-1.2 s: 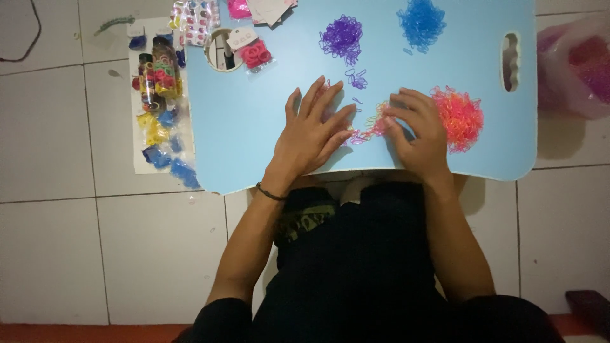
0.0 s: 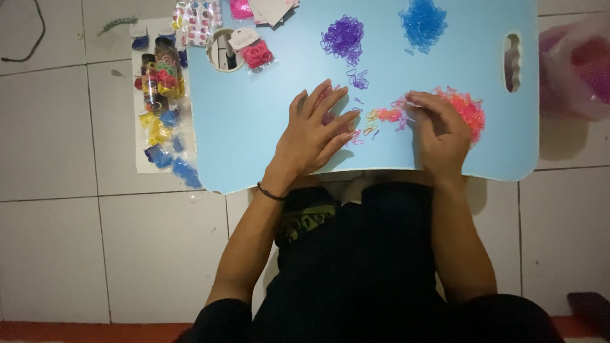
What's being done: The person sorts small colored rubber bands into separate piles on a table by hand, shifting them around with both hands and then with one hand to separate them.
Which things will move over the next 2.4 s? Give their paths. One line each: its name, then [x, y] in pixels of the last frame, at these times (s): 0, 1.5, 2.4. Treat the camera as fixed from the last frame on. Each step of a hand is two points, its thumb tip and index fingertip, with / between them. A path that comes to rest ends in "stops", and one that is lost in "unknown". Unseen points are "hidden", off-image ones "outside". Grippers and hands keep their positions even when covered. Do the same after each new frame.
small clump of pink and orange rubber bands: [388, 115] [386, 116] [379, 124]
right hand: [415, 110]/[412, 99] [394, 120]/[396, 114] [417, 122]/[416, 110]

